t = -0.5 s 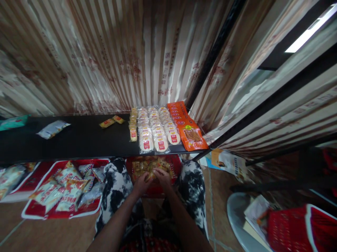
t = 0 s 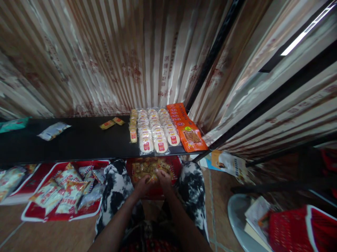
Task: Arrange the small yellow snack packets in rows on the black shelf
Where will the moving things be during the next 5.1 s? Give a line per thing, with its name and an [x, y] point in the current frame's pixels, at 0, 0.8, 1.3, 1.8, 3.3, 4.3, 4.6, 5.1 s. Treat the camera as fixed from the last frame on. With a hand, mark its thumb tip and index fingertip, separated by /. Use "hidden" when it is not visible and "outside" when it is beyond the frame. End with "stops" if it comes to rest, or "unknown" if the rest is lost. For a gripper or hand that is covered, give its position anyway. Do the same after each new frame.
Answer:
small yellow snack packet: [153, 178] [149, 174] [149, 173] [147, 174] [136, 163] [131, 143] [132, 141] [132, 140]
left hand: [153, 180]/[153, 182] [150, 175]/[149, 176] [150, 175]/[148, 175] [148, 177]/[147, 175] [136, 166]/[133, 161] [130, 146]/[128, 142] [131, 144]/[128, 141] [132, 143]/[130, 139]

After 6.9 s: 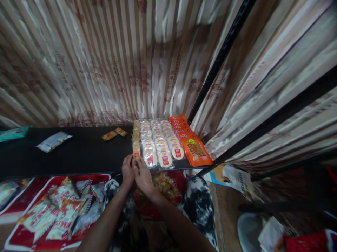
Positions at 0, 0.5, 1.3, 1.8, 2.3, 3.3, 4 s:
left hand: [133, 159]/[134, 155] [132, 158]/[133, 155] [131, 150]/[131, 146] [133, 151]/[133, 146] [132, 150]/[131, 145] [133, 147]/[132, 142] [132, 154]/[130, 147]
right hand: [135, 166]/[135, 157] [136, 168]/[136, 158] [138, 163]/[136, 156] [140, 160]/[137, 154] [140, 160]/[138, 154] [140, 159]/[137, 153] [140, 167]/[137, 160]

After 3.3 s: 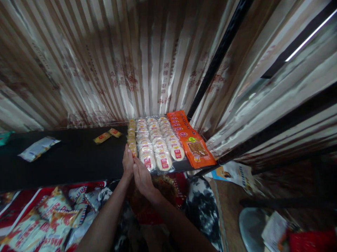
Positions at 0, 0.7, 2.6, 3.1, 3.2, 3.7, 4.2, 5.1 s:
left hand: [128, 150]/[127, 145] [127, 159]/[124, 151] [144, 204]/[146, 205] [148, 203]/[151, 196] [149, 203]/[151, 194] [152, 202]/[156, 192] [152, 200]/[156, 191] [151, 203]/[156, 199]
right hand: [135, 165]/[132, 157] [135, 175]/[132, 166] [157, 197]/[154, 198] [160, 196]/[156, 192] [159, 196]/[155, 193] [155, 196]/[151, 194] [153, 196]/[149, 192] [155, 195]/[154, 192]

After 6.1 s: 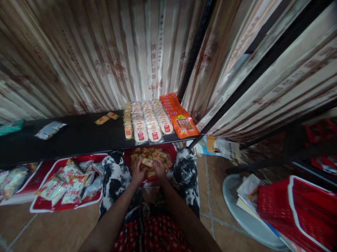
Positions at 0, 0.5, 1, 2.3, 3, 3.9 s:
small yellow snack packet: [147, 162] [146, 164] [146, 165] [146, 161] [142, 165] [141, 165]
left hand: [144, 168]/[142, 159] [145, 168]/[144, 163] [147, 166]/[144, 165] [144, 167]/[147, 166] [137, 161]/[136, 160] [135, 163]/[134, 161]
right hand: [153, 162]/[153, 160] [153, 160]/[152, 161] [149, 163]/[150, 164] [147, 165]/[145, 162] unknown

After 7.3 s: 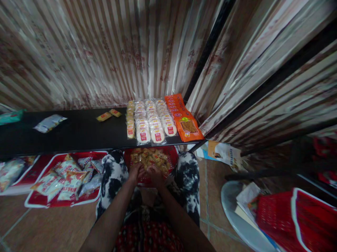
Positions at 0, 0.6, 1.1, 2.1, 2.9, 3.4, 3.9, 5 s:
small yellow snack packet: [142, 169] [142, 169] [142, 170] [143, 168] [146, 168] [148, 169] [148, 168] [135, 153]
left hand: [142, 164]/[142, 164] [142, 163]/[141, 164] [143, 163]/[140, 165] [139, 165]/[136, 159] [144, 166]/[141, 167] [149, 170]/[146, 168] [148, 170]/[146, 167] [134, 157]/[133, 152]
right hand: [149, 169]/[148, 171] [145, 173]/[144, 175] [143, 175]/[142, 176] [149, 173]/[147, 174] [153, 168]/[153, 163] [151, 167]/[152, 161] [150, 167]/[150, 164] [140, 159]/[138, 149]

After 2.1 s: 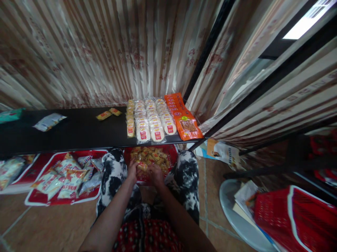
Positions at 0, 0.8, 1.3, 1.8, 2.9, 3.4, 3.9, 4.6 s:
small yellow snack packet: [143, 167] [146, 166] [148, 167] [148, 167] [135, 151] [128, 138] [129, 135] [130, 134]
left hand: [139, 163]/[136, 157] [144, 164]/[141, 165] [149, 168]/[146, 166] [148, 169]/[146, 165] [134, 155]/[133, 150] [127, 144]/[126, 139] [128, 140]/[127, 136] [128, 137]/[128, 133]
right hand: [149, 171]/[147, 173] [153, 166]/[152, 162] [151, 165]/[152, 159] [150, 165]/[150, 163] [140, 157]/[138, 147] [133, 149]/[130, 138] [134, 147]/[131, 137] [134, 146]/[130, 137]

